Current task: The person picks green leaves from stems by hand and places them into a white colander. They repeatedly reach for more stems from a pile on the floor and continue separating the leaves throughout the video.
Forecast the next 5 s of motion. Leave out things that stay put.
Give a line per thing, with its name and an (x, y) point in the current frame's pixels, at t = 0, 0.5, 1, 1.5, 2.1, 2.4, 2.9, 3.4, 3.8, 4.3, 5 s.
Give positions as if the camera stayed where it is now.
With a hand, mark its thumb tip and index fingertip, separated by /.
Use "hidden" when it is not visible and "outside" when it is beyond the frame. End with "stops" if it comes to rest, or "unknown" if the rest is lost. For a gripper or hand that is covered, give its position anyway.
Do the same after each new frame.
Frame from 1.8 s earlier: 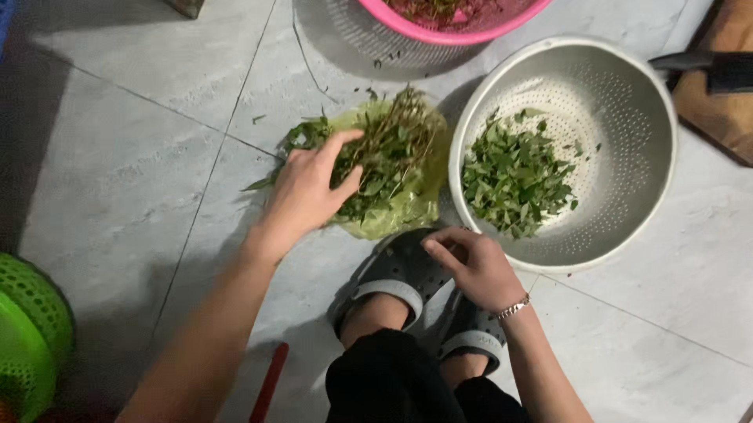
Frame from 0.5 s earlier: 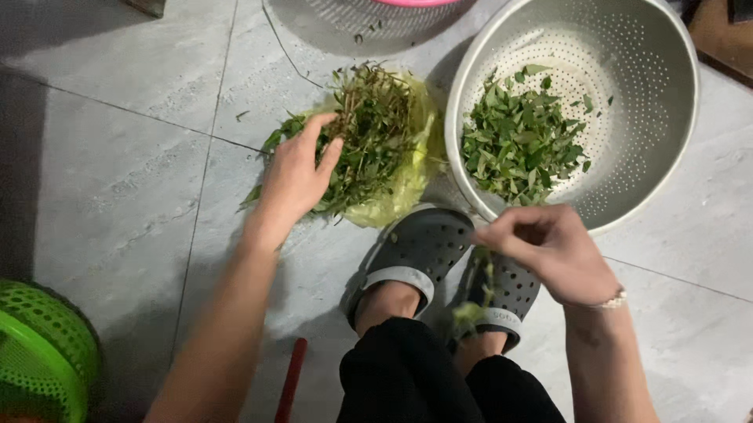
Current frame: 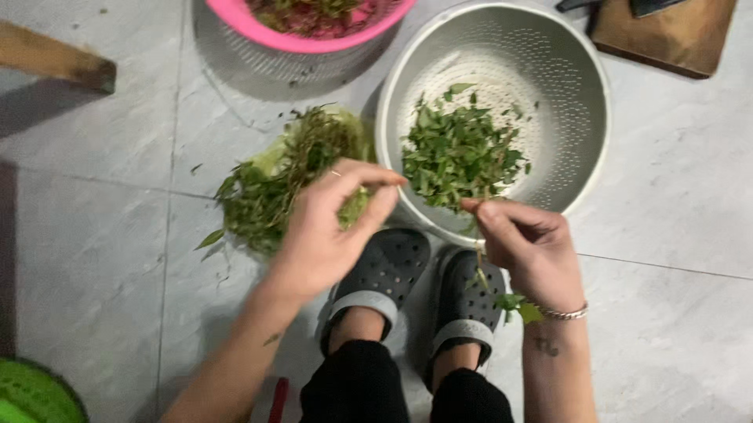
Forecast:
long reddish herb stem: (480, 256) (511, 233) (510, 242) (512, 236) (526, 229) (516, 231) (521, 225) (552, 206) (554, 210) (551, 207) (540, 218)
left hand: (392, 196)/(402, 183) (516, 230)/(516, 221) (511, 244)/(509, 236) (471, 197)/(470, 197) (507, 244)/(505, 234) (509, 236)/(504, 231) (506, 227)/(506, 230) (497, 209)/(495, 205) (504, 232)/(497, 225) (489, 209)/(490, 206) (514, 228)/(516, 218)
right hand: (483, 210)/(468, 209) (511, 222)/(500, 215) (517, 233)/(516, 226) (520, 230)/(520, 230) (528, 226)/(524, 227) (512, 227)/(518, 227) (518, 219)/(520, 223) (538, 211)/(536, 217) (524, 213)/(527, 217) (531, 213)/(527, 217) (550, 212)/(535, 214)

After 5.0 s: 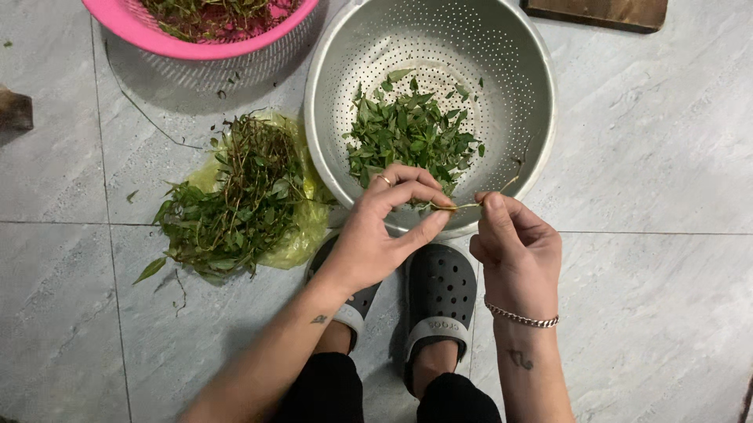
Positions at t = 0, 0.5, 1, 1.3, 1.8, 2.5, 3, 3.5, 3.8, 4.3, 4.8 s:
long reddish herb stem: (476, 204) (496, 195) (485, 202) (485, 202) (493, 200) hidden hidden hidden hidden hidden hidden
forked leafy herb sprig: hidden hidden hidden hidden hidden hidden hidden (210, 234) (198, 249) (180, 290) (186, 291)
left hand: (446, 219)/(449, 208) (440, 213)/(442, 206) (444, 227)/(446, 208) (443, 222)/(447, 210) (439, 216)/(440, 207) (391, 188)/(388, 182) (301, 199)/(299, 183) (224, 219)/(222, 222) (209, 247)/(216, 247) (165, 322)/(193, 313) (180, 320)/(202, 318)
right hand: (489, 196)/(476, 200) (489, 201)/(485, 203) (508, 194)/(494, 203) (508, 193)/(493, 201) (508, 194)/(496, 200) (419, 39)/(425, 55) (337, 176)/(338, 156) (347, 240)/(343, 229) (331, 251)/(323, 238) (277, 241)/(274, 230) (255, 267)/(243, 214)

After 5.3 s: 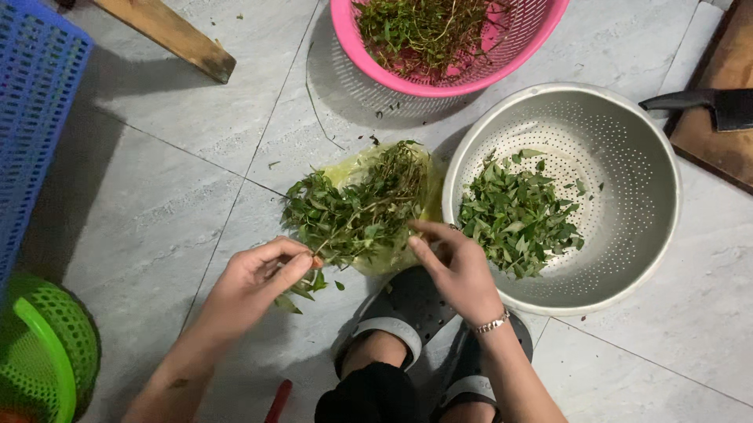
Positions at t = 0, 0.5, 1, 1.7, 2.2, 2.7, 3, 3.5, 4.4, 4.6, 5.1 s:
forked leafy herb sprig: (326, 244) (350, 236) (349, 233) hidden hidden hidden hidden hidden hidden hidden hidden
short thin green herb stem: (374, 244) (391, 247) (457, 257) (517, 268) (546, 271) (569, 275) (563, 267) (582, 272) (541, 288) (534, 270) hidden
left hand: (309, 259)/(322, 267) (321, 257)/(333, 271) (355, 240)/(351, 231) (503, 258)/(500, 239) (535, 238)/(530, 229) (563, 261)/(564, 247) (557, 254)/(553, 243) (514, 221)/(492, 211) (336, 301)/(334, 304) (341, 299)/(338, 281) (355, 294)/(351, 297)
right hand: (409, 243)/(410, 227) (425, 263)/(418, 252) (483, 280)/(481, 267) (542, 292)/(538, 290) (565, 288)/(562, 293) (572, 287)/(551, 287) (571, 286)/(549, 287) (593, 283)/(569, 282) (558, 288)/(546, 285) (543, 264)/(533, 270) (625, 25)/outside

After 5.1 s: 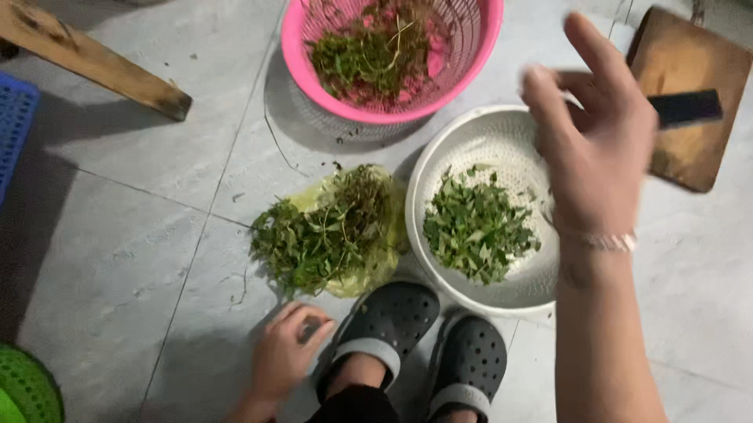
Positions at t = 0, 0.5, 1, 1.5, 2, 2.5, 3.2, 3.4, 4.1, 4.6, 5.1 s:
slender leafy herb sprig: hidden hidden (376, 246) (419, 281) (484, 305) (498, 317) (505, 307) (508, 302) (508, 295) (516, 290) (513, 291)
left hand: (330, 322)/(326, 325) (474, 297)/(484, 251) (383, 247)/(385, 243) (406, 294)/(404, 295) (484, 301)/(485, 302) (502, 319)/(506, 323) (497, 316)/(503, 289) (517, 324)/(502, 294) (495, 283)/(491, 273) (520, 283)/(514, 279) (511, 263)/(506, 253)
right hand: (527, 66)/(572, 15) (552, 252)/(559, 223) (495, 279)/(489, 260) (472, 297)/(465, 283) (508, 295)/(509, 285) (524, 301)/(505, 298) (517, 301)/(513, 305) (518, 298)/(514, 299) (523, 292)/(520, 301) (521, 295)/(515, 305) (527, 287)/(519, 288)

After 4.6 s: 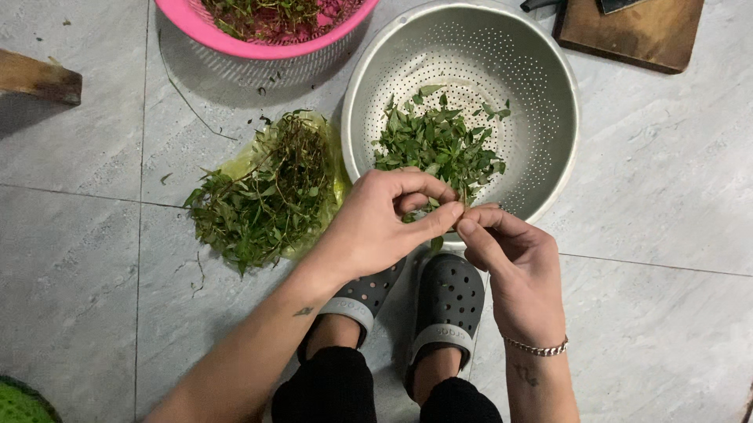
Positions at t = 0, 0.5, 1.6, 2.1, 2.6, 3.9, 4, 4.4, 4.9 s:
slender leafy herb sprig: (458, 217) (460, 219) (478, 198) (482, 195) (483, 197) (490, 201) (490, 200) (520, 197) (547, 111)
left hand: (457, 210)/(455, 207) (449, 189)/(445, 179) (466, 216)/(467, 194) (442, 202)/(441, 184) (457, 193)/(442, 180) (448, 198)/(443, 193) (447, 201)/(440, 194) (425, 172)/(424, 166) (377, 180)/(410, 126)
right hand: (463, 222)/(459, 235) (474, 213)/(468, 215) (498, 196)/(485, 199) (506, 191)/(496, 200) (510, 196)/(493, 205) (519, 198)/(504, 210) (518, 197)/(505, 206) (536, 195)/(526, 209) (558, 110)/(555, 163)

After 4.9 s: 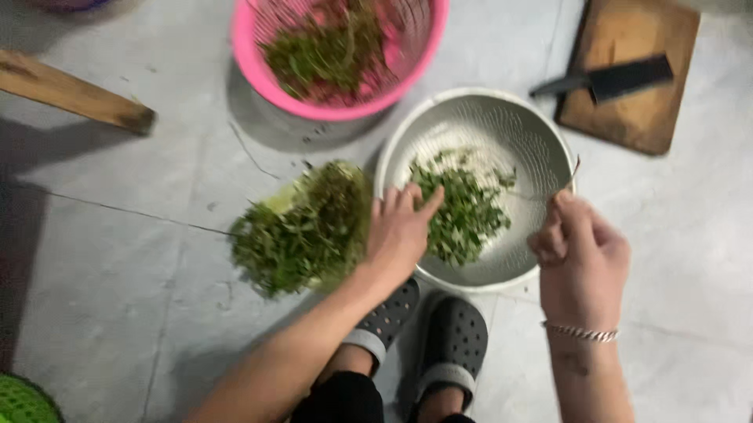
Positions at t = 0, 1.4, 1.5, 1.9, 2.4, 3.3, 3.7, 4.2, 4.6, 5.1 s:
large branching herb stem: hidden (440, 256) (462, 269) (509, 262) (509, 264) (587, 281) (593, 290) (582, 296) (579, 296) (566, 291)
left hand: (408, 230)/(440, 190) (452, 260)/(436, 256) (480, 265)/(464, 262) (524, 261)/(505, 261) (529, 289)/(501, 278) (561, 293)/(536, 264) (482, 225)/(473, 207) (524, 244)/(522, 225) (520, 250)/(508, 231) (494, 235)/(498, 223)
right hand: (562, 195)/(559, 234) (495, 282)/(481, 268) (531, 272)/(518, 260) (577, 284)/(587, 265) (548, 286)/(545, 272) (620, 266)/(602, 301) (666, 296)/(649, 329) (647, 305)/(628, 339) (647, 307)/(635, 351) (636, 304)/(630, 342)

